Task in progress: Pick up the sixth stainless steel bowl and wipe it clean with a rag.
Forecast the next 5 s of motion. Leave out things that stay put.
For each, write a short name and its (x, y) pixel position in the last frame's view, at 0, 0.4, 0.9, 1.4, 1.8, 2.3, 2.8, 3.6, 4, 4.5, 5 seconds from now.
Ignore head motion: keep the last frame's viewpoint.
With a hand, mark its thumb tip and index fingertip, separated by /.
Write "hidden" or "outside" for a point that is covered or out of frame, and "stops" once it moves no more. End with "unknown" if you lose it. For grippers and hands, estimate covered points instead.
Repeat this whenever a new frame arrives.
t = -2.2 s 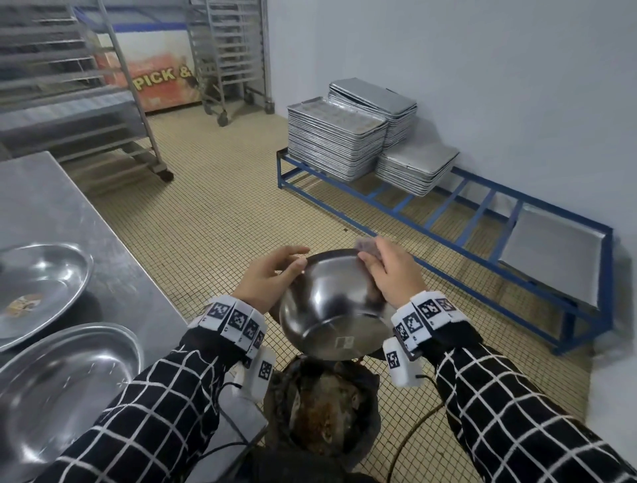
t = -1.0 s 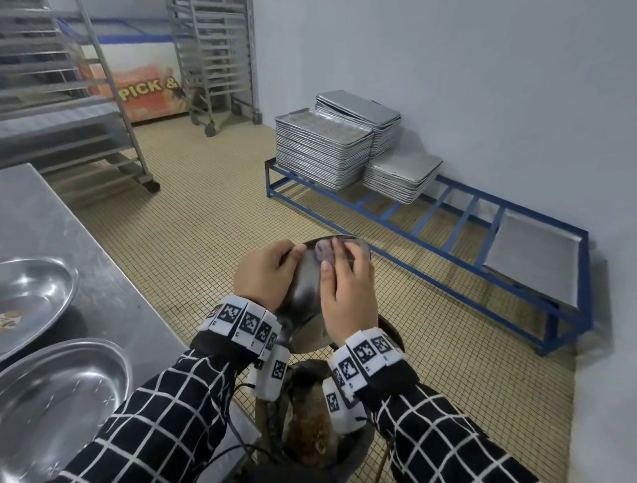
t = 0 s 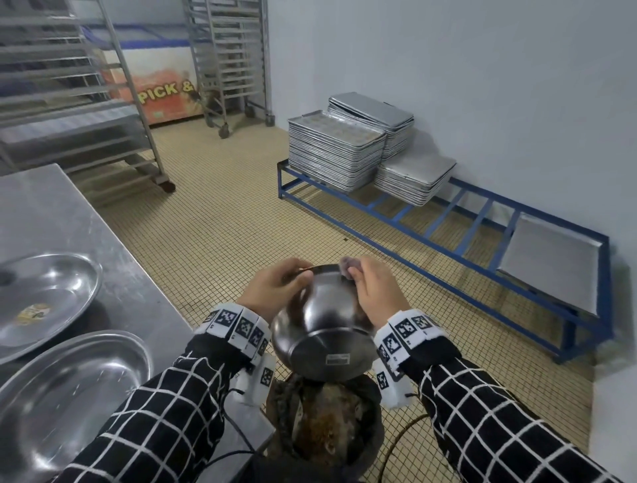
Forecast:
stainless steel bowl: (324, 323) (316, 311) (320, 295) (317, 283) (326, 296) (335, 306) (325, 297) (316, 277) (329, 279) (341, 284) (336, 307)
grayish-purple rag: (348, 266) (336, 266) (371, 258) (343, 233) (388, 256) (354, 247) (348, 248) (348, 240) (390, 247) (409, 251) (341, 251)
left hand: (308, 273)/(313, 269) (292, 261)/(290, 279) (292, 243)/(289, 267) (298, 232)/(296, 255) (289, 244)/(288, 265) (317, 263)/(322, 256) (306, 248)/(302, 265) (294, 245)/(296, 267) (293, 241)/(294, 259) (286, 264)/(287, 255) (322, 260)/(319, 272)
right hand: (353, 266)/(355, 272) (336, 279)/(339, 257) (368, 269)/(363, 258) (339, 255)/(341, 232) (388, 259)/(382, 254) (356, 253)/(361, 259) (352, 263)/(356, 244) (333, 273)/(342, 243) (389, 247)/(390, 239) (402, 253)/(397, 251) (345, 257)/(345, 250)

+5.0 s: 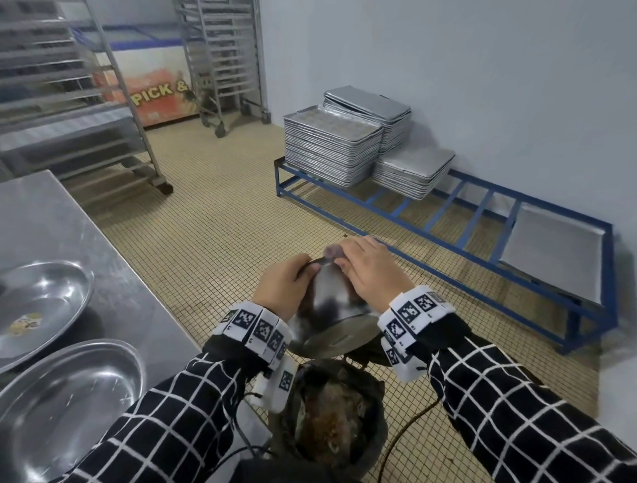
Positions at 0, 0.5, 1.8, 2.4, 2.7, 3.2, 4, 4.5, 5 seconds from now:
stainless steel bowl: (330, 309) (327, 280) (343, 288) (332, 301) (335, 289) (335, 280) (341, 292) (344, 224) (318, 199)
grayish-purple rag: (334, 251) (361, 227) (405, 253) (342, 252) (362, 228) (381, 244) hidden hidden (379, 284)
left hand: (315, 262)/(312, 274) (299, 254)/(302, 273) (290, 269)/(297, 259) (324, 256)/(323, 275) (312, 245)/(313, 266) (294, 247)/(301, 262) (297, 243)/(286, 277) (327, 264)/(314, 252) (286, 240)/(279, 213)
right hand: (338, 258)/(338, 250) (353, 252)/(355, 230) (400, 252)/(394, 247) (345, 257)/(347, 248) (358, 263)/(360, 242) (371, 271)/(377, 241) (393, 263)/(378, 284) (392, 261)/(396, 247) (388, 272)/(375, 279)

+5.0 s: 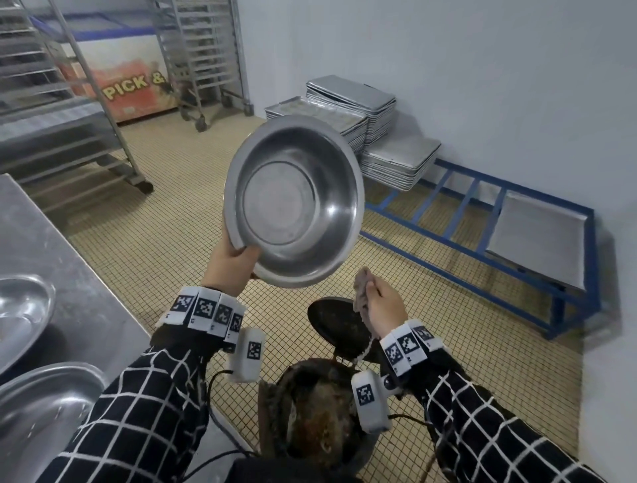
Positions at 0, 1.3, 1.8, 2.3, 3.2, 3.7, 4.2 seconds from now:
stainless steel bowl: (294, 201) (340, 219) (337, 169) (341, 167) (303, 186) (307, 216) (285, 161)
grayish-purple rag: (362, 288) (357, 194) (320, 241) (318, 214) (369, 186) (389, 199) (370, 219)
left hand: (260, 246)/(252, 217) (283, 229)/(287, 212) (281, 199)/(269, 169) (276, 189)/(278, 186) (250, 201)/(255, 216) (247, 215)/(253, 218) (258, 230)/(258, 228)
right hand: (371, 275)/(358, 282) (361, 212)/(359, 197) (332, 246)/(324, 244) (312, 237)/(312, 211) (356, 210)/(367, 179) (375, 210)/(383, 209) (357, 214)/(360, 213)

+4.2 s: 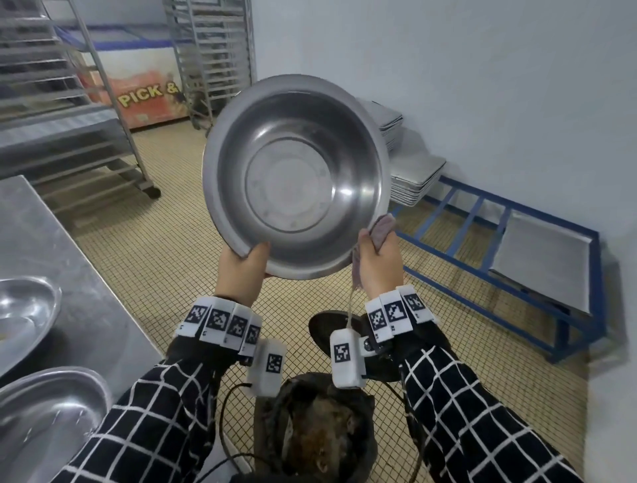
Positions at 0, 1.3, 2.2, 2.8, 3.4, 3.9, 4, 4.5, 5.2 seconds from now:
stainless steel bowl: (297, 176) (303, 227) (307, 184) (313, 224) (302, 212) (309, 235) (307, 234) (315, 220) (281, 222)
grayish-purple rag: (377, 235) (344, 246) (395, 245) (278, 269) (289, 269) (385, 218) (386, 214) (399, 239) (336, 244)
left hand: (267, 242)/(267, 240) (255, 244)/(260, 232) (286, 254)/(278, 239) (257, 248)/(253, 217) (246, 236)/(248, 219) (258, 250)/(263, 246) (254, 247)/(261, 241) (262, 244)/(225, 219) (232, 246)/(218, 209)
right hand: (365, 230)/(368, 229) (339, 274)/(352, 244) (374, 243)/(377, 239) (272, 298)/(265, 278) (286, 295)/(281, 289) (368, 247)/(388, 220) (372, 236)/(391, 210) (374, 244)/(383, 238) (322, 253)/(329, 247)

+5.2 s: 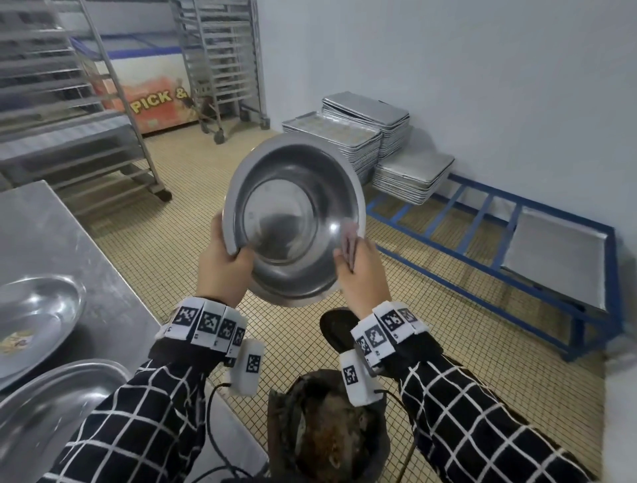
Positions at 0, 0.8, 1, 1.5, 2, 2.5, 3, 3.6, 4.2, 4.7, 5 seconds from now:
stainless steel bowl: (295, 219) (302, 215) (302, 231) (307, 248) (280, 190) (292, 228) (293, 227) (318, 252) (332, 227) (339, 235) (347, 212)
grayish-purple rag: (348, 240) (291, 270) (350, 238) (395, 220) (375, 229) (284, 272) (285, 277) (389, 215) (413, 254) (434, 227) (426, 248)
left hand: (248, 243)/(235, 208) (242, 239)/(245, 214) (249, 249)/(252, 228) (250, 257)/(236, 236) (250, 250)/(243, 230) (235, 234)/(241, 225) (238, 232)/(246, 227) (268, 258)/(274, 251) (282, 253)/(284, 238) (283, 244)/(283, 247) (318, 257)/(326, 261)
right hand: (335, 250)/(341, 244) (292, 305)/(292, 279) (345, 270)/(360, 237) (376, 242)/(388, 228) (368, 235)/(363, 230) (279, 300)/(273, 284) (289, 294)/(284, 290) (379, 244)/(389, 215) (401, 246)/(401, 253) (420, 225)/(416, 231) (408, 238)/(411, 245)

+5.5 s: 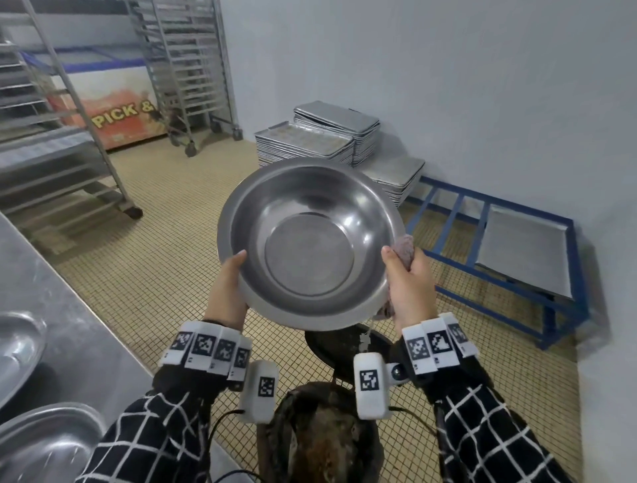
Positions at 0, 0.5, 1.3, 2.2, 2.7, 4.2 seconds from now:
stainless steel bowl: (311, 243) (317, 234) (274, 220) (291, 207) (261, 213) outside
grayish-purple rag: (403, 250) (404, 250) (361, 232) (378, 230) (345, 252) outside
left hand: (248, 252)/(270, 254) (256, 246)/(249, 236) (208, 248)/(224, 241) (234, 239)/(241, 234) (237, 258)/(256, 263) unknown
right hand: (382, 246)/(384, 246) (381, 247)/(386, 239) (338, 228)/(347, 242) (352, 230)/(359, 231) (318, 246)/(327, 247) outside

